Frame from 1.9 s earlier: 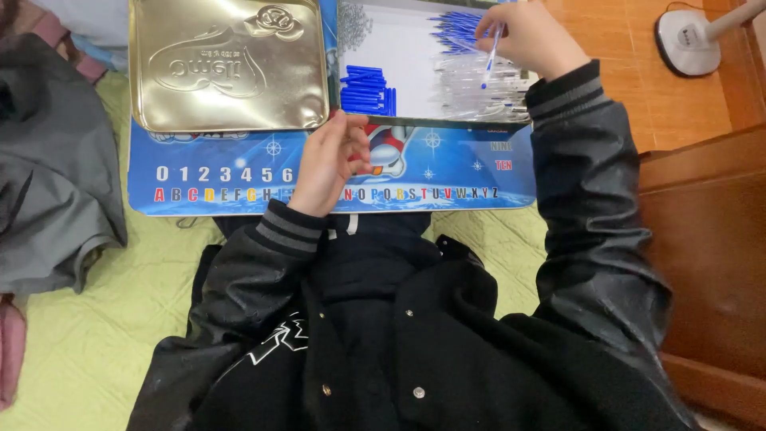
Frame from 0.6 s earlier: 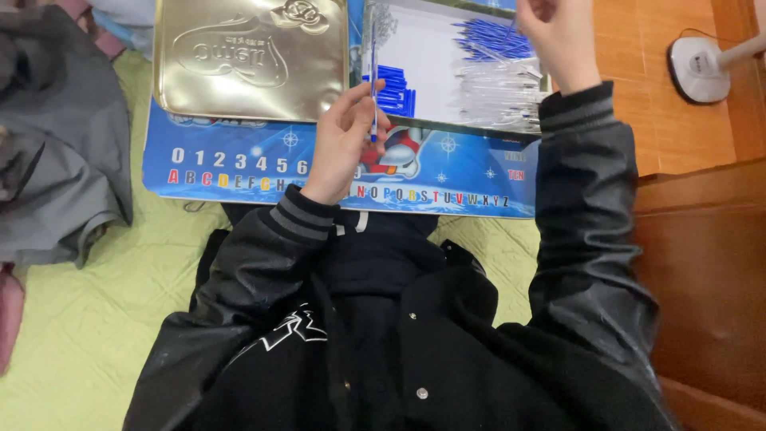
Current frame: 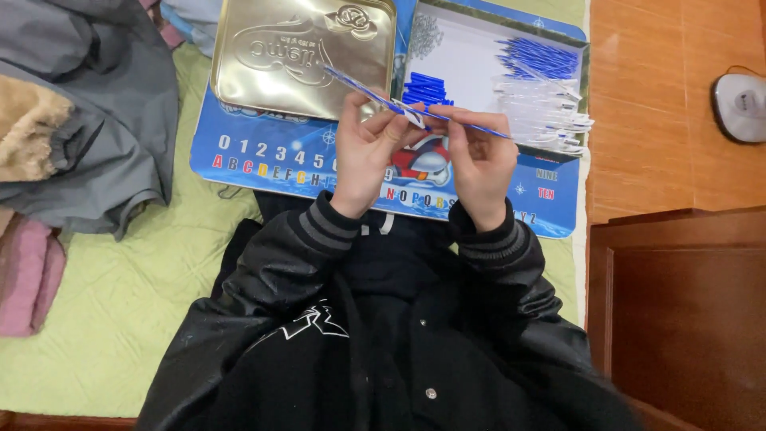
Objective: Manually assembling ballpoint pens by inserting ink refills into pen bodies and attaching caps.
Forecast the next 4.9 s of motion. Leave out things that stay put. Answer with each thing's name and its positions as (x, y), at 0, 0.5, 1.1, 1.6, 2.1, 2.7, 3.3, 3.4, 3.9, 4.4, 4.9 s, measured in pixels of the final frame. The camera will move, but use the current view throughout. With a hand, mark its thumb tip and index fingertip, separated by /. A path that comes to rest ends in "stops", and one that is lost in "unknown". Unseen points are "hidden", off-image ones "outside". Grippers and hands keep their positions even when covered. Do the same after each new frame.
clear pen barrel with white clip: (372, 96) (372, 102) (382, 105) (371, 97) (365, 88) (353, 77) (343, 71) (344, 71) (386, 18) (415, 16) (439, 15)
blue ink refill: (464, 125) (448, 144) (447, 142) (492, 109) hidden hidden hidden hidden hidden hidden hidden
blue ink refill: hidden hidden hidden hidden (380, 101) (377, 81) (378, 82) (380, 82) (432, 74) (453, 65) hidden
blue pen cap: hidden hidden hidden hidden hidden hidden (457, 110) (458, 114) (466, 113) (476, 111) (476, 111)
left hand: (403, 116)/(384, 95) (408, 121)/(402, 95) (412, 127)/(412, 103) (396, 114)/(390, 93) (382, 100)/(376, 87) (373, 77)/(366, 75) (356, 71)/(348, 65) (356, 70)/(351, 64) (419, 39)/(414, 32) (432, 9)/outside outside/(405, 3)
right hand: (450, 122)/(453, 119) (430, 128)/(433, 126) (423, 126)/(429, 128) (465, 101)/(467, 98) (530, 37)/(534, 14) (431, 96)/(434, 83) (451, 107)/(457, 97) (457, 97)/(454, 102) (444, 94)/(437, 79) (466, 65)/(460, 67) (578, 33)/(573, 37)

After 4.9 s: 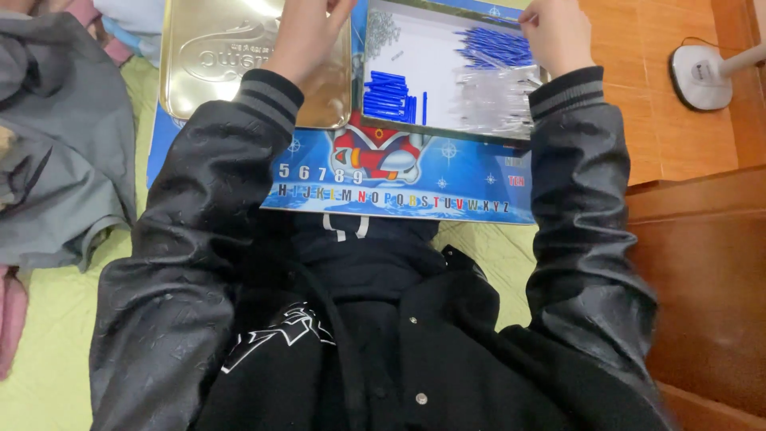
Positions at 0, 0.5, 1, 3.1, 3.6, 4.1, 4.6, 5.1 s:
gold tin lid: (245, 57) (245, 57) (245, 57) (245, 57) (245, 57) (245, 57) (258, 53) (258, 81)
tin box of pen parts: (452, 69) (452, 69) (452, 69) (452, 69) (452, 69) (452, 69) (452, 66) (450, 94)
clear pen barrel with white clip: (382, 12) (404, 9) hidden hidden hidden hidden hidden hidden
left hand: outside/(349, 3) (399, 32)/(396, 29) (435, 88)/(439, 76) (352, 146)/(345, 173) (377, 214)/(402, 82) (368, 138)/(394, 38) (326, 132)/(324, 120) (327, 154)/(327, 156)
right hand: (527, 19)/(522, 23) (505, 35)/(507, 56) (502, 67)/(507, 63) (364, 168)/(305, 132) (362, 144)/(312, 84) (422, 118)/(395, 41) (434, 129)/(436, 117) (429, 156)/(428, 152)

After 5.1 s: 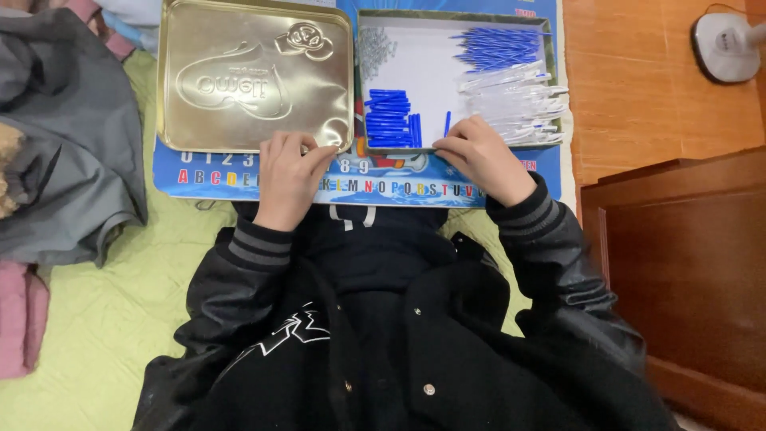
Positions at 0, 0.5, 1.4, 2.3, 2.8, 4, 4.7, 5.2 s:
clear pen barrel with white clip: hidden hidden (499, 75) (309, 118) (307, 121) (332, 133) (335, 143) (337, 144)
left hand: (331, 152)/(331, 154) (337, 155)/(333, 146) (337, 145)/(336, 140) (338, 113)/(338, 93) (338, 115)/(340, 96) (369, 127)/(373, 115) (372, 134)/(372, 119) (373, 134)/(373, 120)
right hand: (437, 150)/(436, 145) (518, 66)/(517, 67) (515, 64)/(515, 68) (394, 79)/(393, 83) (398, 46)/(396, 55) (388, 125)/(377, 121) (487, 37)/(503, 58) (508, 44)/(515, 52)

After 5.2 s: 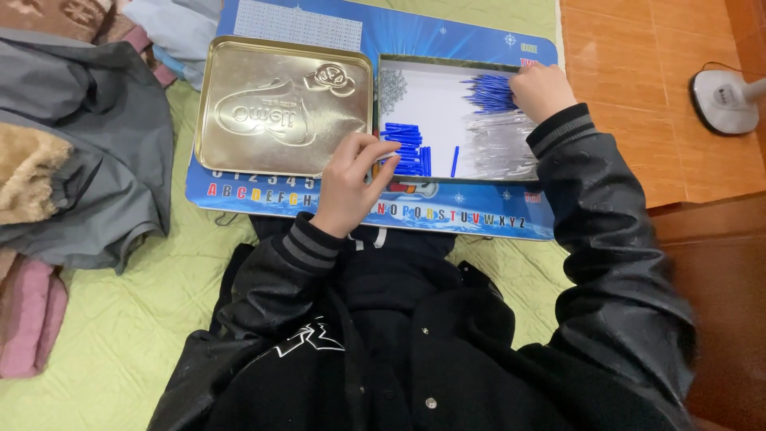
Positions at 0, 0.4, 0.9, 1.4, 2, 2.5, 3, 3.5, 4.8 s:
blue pen cap: (455, 162) (455, 162) (455, 162) (455, 162) (455, 162) (455, 162) (442, 153) (415, 169) (411, 152)
blue ink refill: hidden hidden (486, 162) (461, 146) (432, 147) hidden hidden hidden hidden
left hand: (395, 158)/(396, 146) (395, 158)/(395, 147) (394, 154)/(403, 136) (403, 167)/(410, 159) (397, 162)/(404, 151) (389, 155)/(392, 144) (386, 154)/(392, 142) (396, 162)/(404, 152) (396, 160)/(398, 149)
right hand: (516, 89)/(523, 96) (514, 89)/(522, 92) (460, 155)/(455, 143) (461, 142)/(453, 139) (429, 148)/(426, 141) (477, 132)/(477, 131) (447, 156)/(455, 155) (406, 168)/(399, 159) (413, 153)/(407, 144)

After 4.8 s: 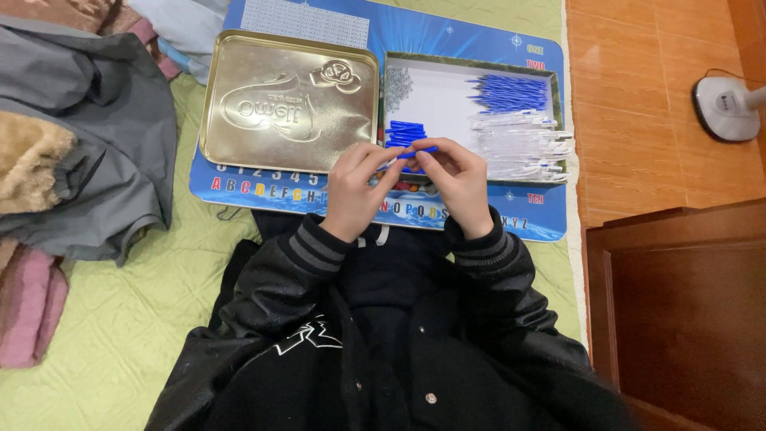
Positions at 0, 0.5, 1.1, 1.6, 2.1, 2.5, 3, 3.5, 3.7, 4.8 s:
clear pen barrel with white clip: (369, 170) (377, 169) (384, 174) (388, 174) (395, 187) (267, 71) (214, 58) (222, 50) (220, 52) (215, 79)
clear pen barrel with white clip: hidden hidden hidden hidden hidden hidden hidden (518, 124) (519, 122) (350, 122)
left hand: (401, 159)/(404, 149) (403, 162)/(406, 148) (405, 167)/(408, 142) (407, 168)/(409, 147) (427, 180)/(434, 169) (300, 78)/(297, 70) (217, 60)/(214, 46) (230, 49)/(212, 42) (226, 50)/(215, 42) (352, 130)/(356, 110)
right hand: (418, 153)/(413, 144) (415, 154)/(411, 147) (427, 147)/(423, 140) (416, 157)/(415, 159) (455, 180)/(475, 103) (500, 147)/(523, 93) (548, 86)/(543, 77) (520, 130)/(521, 130) (524, 130)/(524, 132) (418, 72)/(418, 83)

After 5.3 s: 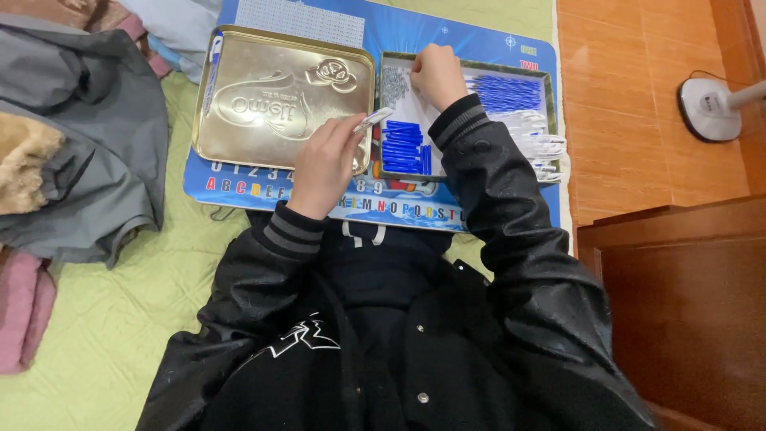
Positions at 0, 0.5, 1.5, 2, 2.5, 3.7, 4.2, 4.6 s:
clear pen barrel with white clip: (357, 128) (369, 144) (387, 164) (386, 162) (385, 161) (383, 139) (376, 139) (373, 141)
left hand: (359, 139)/(363, 118) (385, 148)/(386, 121) (405, 160)/(415, 139) (404, 160)/(409, 139) (404, 159)/(408, 142) (408, 131)/(411, 123) (401, 126)/(403, 117) (400, 128)/(403, 119)
right hand: (418, 73)/(414, 82) (432, 79)/(425, 73) (415, 150)/(416, 144) (498, 78)/(510, 92) (504, 72)/(510, 82) (416, 117)/(416, 108) (444, 141)/(453, 152) (434, 159)/(442, 163)

